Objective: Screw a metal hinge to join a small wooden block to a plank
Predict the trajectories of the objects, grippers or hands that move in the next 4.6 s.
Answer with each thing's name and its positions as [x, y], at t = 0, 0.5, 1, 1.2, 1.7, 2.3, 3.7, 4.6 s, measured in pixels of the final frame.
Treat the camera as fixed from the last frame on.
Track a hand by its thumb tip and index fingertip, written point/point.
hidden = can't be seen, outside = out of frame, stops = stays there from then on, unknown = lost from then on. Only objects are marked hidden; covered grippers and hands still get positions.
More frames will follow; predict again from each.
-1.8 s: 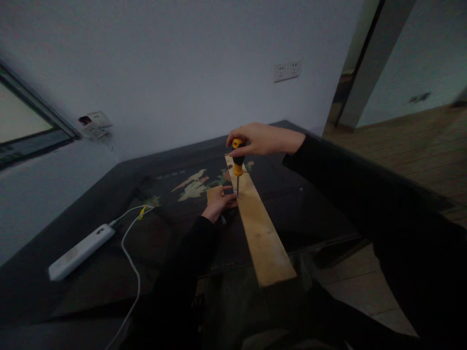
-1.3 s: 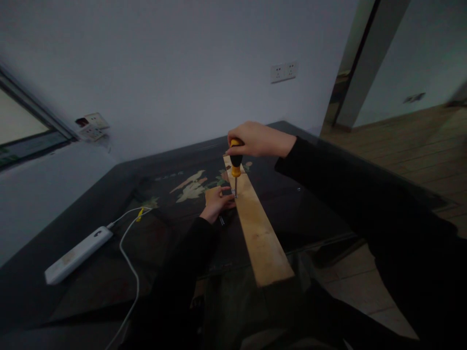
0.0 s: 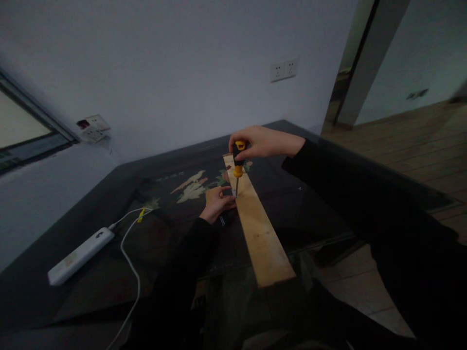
yellow and black screwdriver: [239, 165] [238, 165] [238, 163] [237, 163] [243, 156] [243, 159] [235, 166] [235, 160]
right hand: [237, 160]/[231, 155] [235, 160]/[231, 155] [232, 160]/[232, 150] [232, 157]/[233, 146] [240, 148]/[243, 138] [241, 153]/[242, 143] [232, 158]/[229, 151] [229, 145]/[228, 142]

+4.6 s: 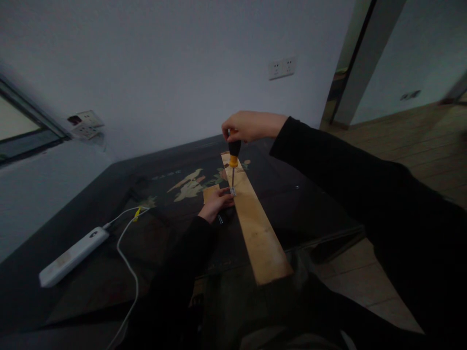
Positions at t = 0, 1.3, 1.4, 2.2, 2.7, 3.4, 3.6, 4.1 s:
yellow and black screwdriver: [233, 157] [236, 158] [236, 157] [235, 157] [251, 144] [262, 170] [262, 172] [259, 174]
left hand: [234, 196]/[233, 189] [235, 194]/[233, 189] [234, 193]/[233, 189] [235, 190]/[234, 192] [233, 189]/[233, 192] [225, 185]/[227, 185] [225, 186]/[227, 187] [228, 187]/[229, 189]
right hand: [228, 143]/[227, 140] [230, 147]/[229, 145] [230, 147]/[229, 145] [228, 148]/[227, 138] [259, 141]/[266, 137] [263, 177]/[259, 175] [263, 181]/[258, 178] [263, 184]/[258, 178]

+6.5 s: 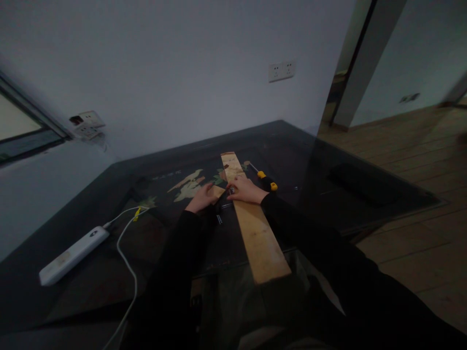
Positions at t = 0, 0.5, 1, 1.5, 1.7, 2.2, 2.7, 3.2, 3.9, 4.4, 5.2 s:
small silver screw: [220, 219] [220, 219] [220, 219] [220, 219] [220, 219] [220, 219] [220, 219] [220, 219] [220, 220] [221, 218] [229, 185]
left hand: [220, 195]/[214, 185] [224, 196]/[213, 188] [224, 201]/[219, 188] [226, 205]/[224, 191] [225, 205]/[224, 191] [226, 205]/[225, 191] [226, 204]/[228, 188] [222, 205]/[228, 190] [222, 206]/[229, 191] [223, 206]/[229, 190] [227, 205]/[228, 191]
right hand: [228, 199]/[227, 189] [227, 199]/[227, 189] [227, 199]/[227, 190] [227, 199]/[226, 189] [227, 199]/[226, 190] [227, 199]/[226, 189] [227, 195]/[227, 187] [222, 217]/[219, 220] [220, 219]/[218, 221] [222, 220]/[220, 212] [225, 188]/[229, 186]

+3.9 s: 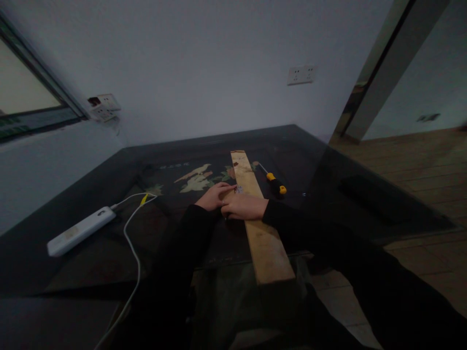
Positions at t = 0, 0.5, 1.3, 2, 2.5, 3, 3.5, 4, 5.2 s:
small silver screw: [226, 216] [227, 214] [239, 182] [242, 177] [235, 183] [234, 187] hidden hidden [235, 188]
right hand: [227, 214]/[225, 216] [229, 216]/[227, 208] [236, 185]/[240, 183] [240, 174]/[242, 174] [233, 179]/[232, 180] [233, 183]/[231, 184] stops

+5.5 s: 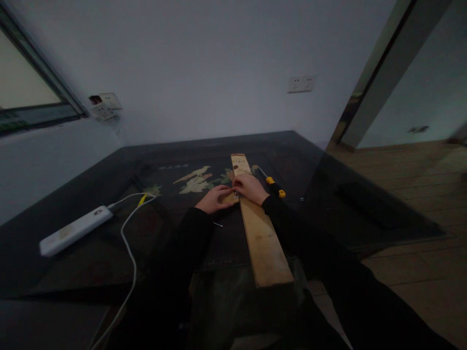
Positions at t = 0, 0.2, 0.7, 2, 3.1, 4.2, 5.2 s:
yellow and black screwdriver: [271, 182] [271, 182] [272, 182] [254, 155] [245, 164] [225, 160] [218, 167]
right hand: [234, 188]/[234, 187] [233, 187]/[233, 186] [273, 193]/[273, 178] [263, 138]/[264, 130] [248, 152]/[250, 144] [212, 151]/[210, 140] [210, 161]/[195, 151]

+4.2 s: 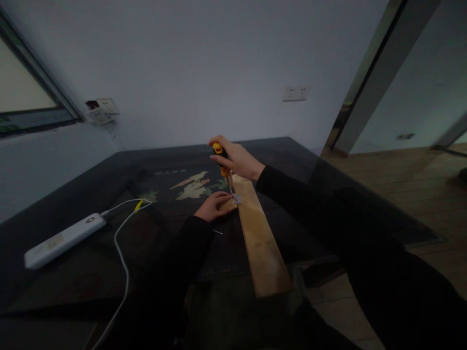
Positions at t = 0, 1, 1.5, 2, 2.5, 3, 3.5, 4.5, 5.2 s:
yellow and black screwdriver: [224, 167] [217, 174] [220, 170] [221, 170] [222, 171] [219, 172] [216, 172] [222, 171] [223, 172]
right hand: [212, 158]/[209, 147] [208, 168]/[194, 158] [206, 167]/[203, 157] [208, 160]/[206, 152] [213, 162]/[205, 160] [201, 161]/[209, 154] [204, 159]/[195, 157] [206, 159]/[205, 154] [212, 164]/[209, 159]

